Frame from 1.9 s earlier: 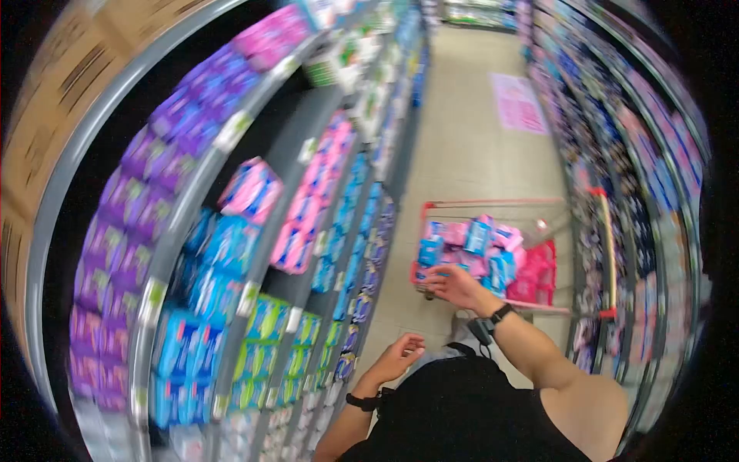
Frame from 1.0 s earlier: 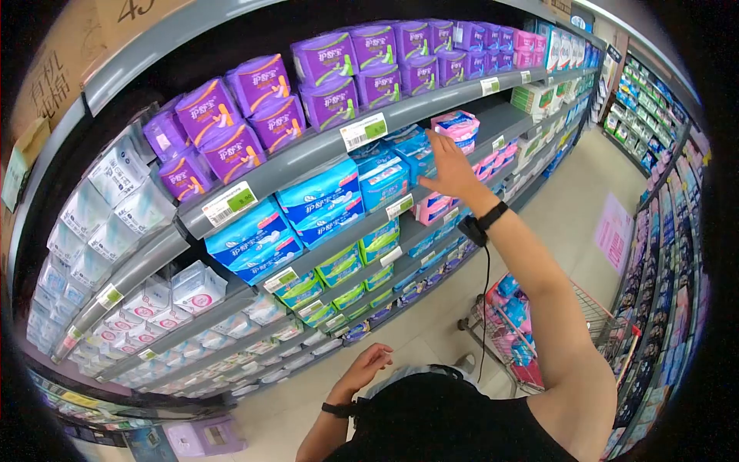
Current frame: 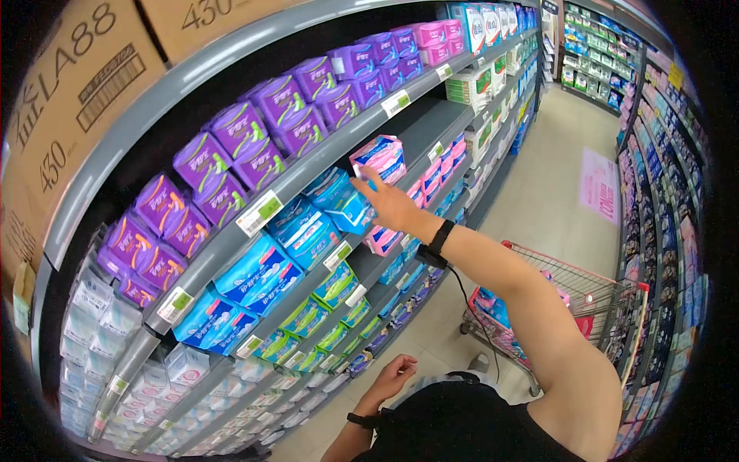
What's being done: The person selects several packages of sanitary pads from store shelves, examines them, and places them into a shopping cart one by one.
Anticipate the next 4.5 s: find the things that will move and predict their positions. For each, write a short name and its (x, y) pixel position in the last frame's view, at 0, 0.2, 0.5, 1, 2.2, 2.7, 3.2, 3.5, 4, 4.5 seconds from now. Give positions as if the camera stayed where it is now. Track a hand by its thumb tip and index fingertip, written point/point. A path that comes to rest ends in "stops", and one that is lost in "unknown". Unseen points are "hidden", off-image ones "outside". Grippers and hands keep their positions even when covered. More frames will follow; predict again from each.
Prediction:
light blue sanitary pad pack: (351, 209) (351, 212) (399, 230) (521, 303) (523, 271) (491, 268) (484, 284) (485, 291) (487, 292) (485, 298)
left hand: (415, 368)/(415, 363) (431, 364)/(429, 359) (435, 345)/(434, 340) (523, 305)/(513, 284) (538, 282)/(534, 234) (494, 274)/(487, 253) (472, 257)/(483, 255) (482, 264)/(481, 257) (495, 278)/(479, 256) (500, 281)/(482, 264)
right hand: (377, 221)/(356, 182) (379, 219)/(361, 191) (424, 247)/(421, 215) (539, 303)/(531, 292) (544, 263)/(533, 254) (511, 275)/(512, 246) (493, 299)/(490, 248) (493, 299)/(497, 245) (504, 273)/(494, 257) (498, 284)/(494, 265)

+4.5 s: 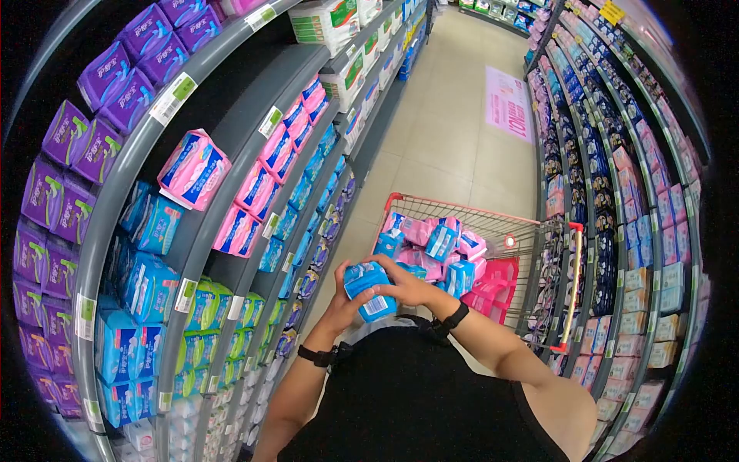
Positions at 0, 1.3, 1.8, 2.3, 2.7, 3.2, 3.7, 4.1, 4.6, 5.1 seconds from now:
light blue sanitary pad pack: (369, 290) (472, 254) (476, 236) stops
light blue sanitary pad pack: (155, 224) (155, 224) (155, 224) (155, 224) (162, 214) (172, 222) (222, 250) (324, 290) (362, 286) (361, 287)
left hand: (371, 291)/(351, 260) (356, 279)/(360, 277) (373, 281)/(376, 280) (213, 244)/(200, 237) (170, 224)/(144, 202) (179, 232)/(144, 204) (212, 270)/(199, 244) (338, 310)/(304, 275) (372, 323)/(342, 268) (372, 320)/(329, 265)
right hand: (372, 292)/(365, 263) (483, 270)/(465, 279) (440, 293)/(439, 297) (429, 309)/(432, 295) (428, 310)/(430, 295) (428, 311)/(431, 300) (426, 308)/(434, 295) (383, 285)/(371, 268) (380, 298)/(363, 249) (374, 327)/(362, 249)

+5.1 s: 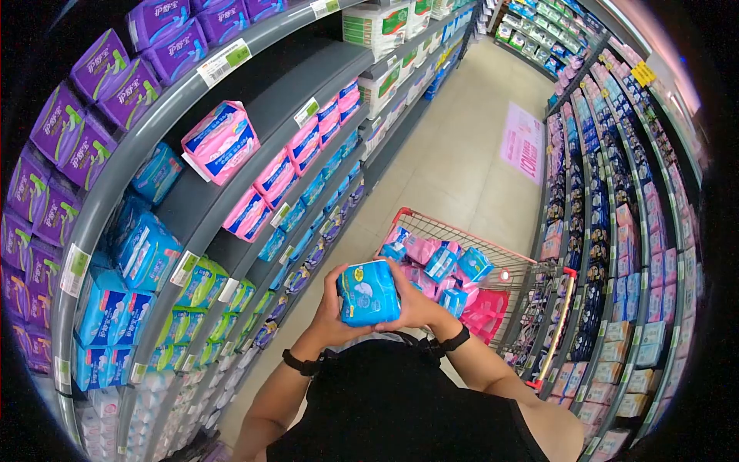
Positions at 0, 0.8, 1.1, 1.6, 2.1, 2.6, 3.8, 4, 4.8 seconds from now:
light blue sanitary pad pack: (368, 293) (362, 290) (373, 290) (374, 291) (378, 272) (394, 286) (373, 301) stops
left hand: (377, 327)/(346, 266) (323, 289)/(330, 277) (354, 307)/(333, 269) (355, 299)/(346, 278) (359, 293)/(352, 273) (368, 309)/(354, 279) (375, 325)/(364, 285) (384, 331)/(366, 280) (377, 309)/(354, 268)
right hand: (379, 334)/(379, 256) (374, 296)/(381, 255) (413, 264)/(388, 250) (406, 272)/(387, 265) (387, 286)/(402, 251) (421, 286)/(385, 272) (388, 288)/(380, 265) (384, 303)/(380, 267) (380, 307)/(387, 267)

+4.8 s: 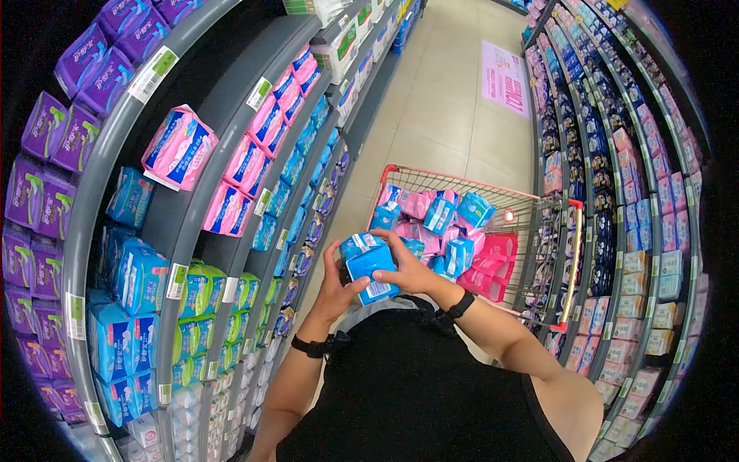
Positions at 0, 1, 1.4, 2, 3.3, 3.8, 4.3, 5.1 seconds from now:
light blue sanitary pad pack: (369, 267) (360, 265) (416, 218) hidden (478, 239) stops
light blue sanitary pad pack: (131, 196) (131, 196) (131, 196) (131, 196) (140, 186) (138, 184) (125, 182) (219, 239)
left hand: (368, 280)/(339, 240) (338, 262)/(349, 249) (370, 277)/(374, 270) (376, 266)/(354, 279) (134, 180)/(110, 157) (152, 191)/(113, 162) (125, 171)/(96, 151) (227, 256)/(196, 224)
right hand: (372, 277)/(373, 233) (371, 301)/(365, 236) (417, 237)/(418, 210) (459, 204)/(469, 220) (413, 251)/(438, 257) (402, 254)/(427, 257) (408, 260)/(434, 261) (393, 272)/(421, 265)

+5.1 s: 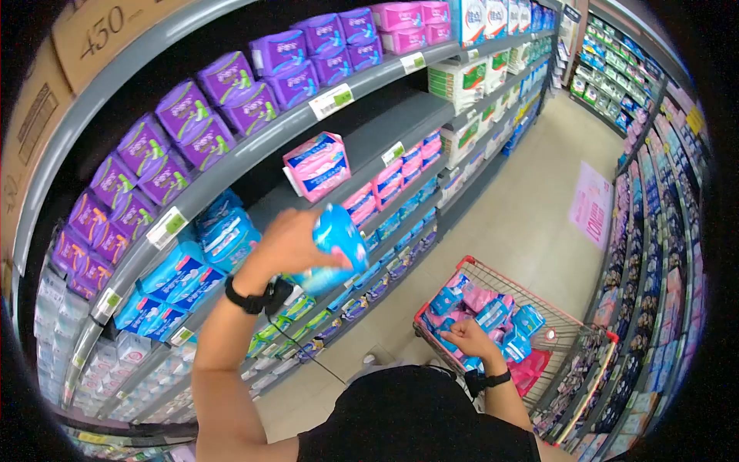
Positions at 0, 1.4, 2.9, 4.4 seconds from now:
light blue sanitary pad pack: (333, 247) (416, 319) (422, 325) (430, 322)
left hand: (341, 260)/(324, 227) (419, 355)/(405, 302) (425, 350)/(419, 303) (429, 322)/(422, 288)
right hand: (442, 336)/(465, 339) (425, 306)/(421, 295) (417, 355)/(431, 295) (435, 323)/(436, 297)

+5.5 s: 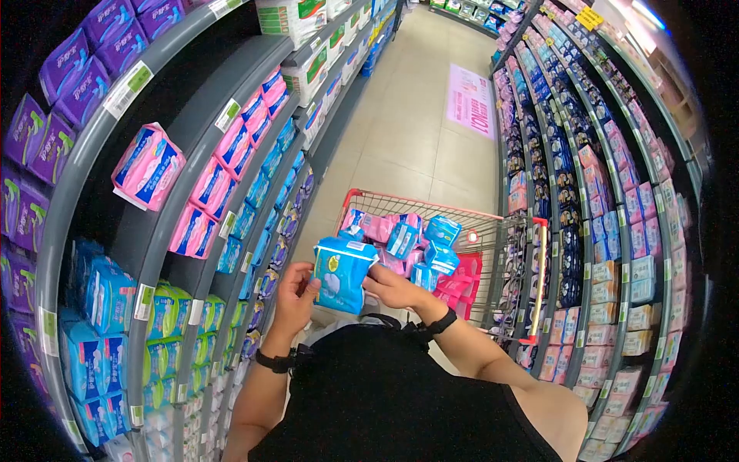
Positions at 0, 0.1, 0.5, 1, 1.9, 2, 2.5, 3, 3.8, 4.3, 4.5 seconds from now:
light blue sanitary pad pack: (343, 275) (342, 275) (321, 286) (313, 282) (331, 257) (351, 260) (403, 258) (424, 214) (362, 247) hidden hidden
left hand: (323, 284)/(312, 268) (322, 287)/(309, 268) (317, 302)/(294, 267) (306, 308)/(283, 273) (344, 279)/(303, 247) (360, 285)/(329, 247) (406, 275)/(386, 240) (390, 253)/(382, 243) (336, 275)/(333, 274) (250, 315)/(250, 312) (230, 325)/(231, 324)
right hand: (359, 280)/(352, 268) (357, 277)/(348, 264) (338, 310)/(327, 268) (331, 292)/(318, 256) (348, 294)/(344, 247) (357, 298)/(353, 245) (409, 279)/(401, 242) (425, 230)/(438, 200) (364, 267)/(387, 271) (228, 300)/(226, 287) (156, 324)/(130, 309)

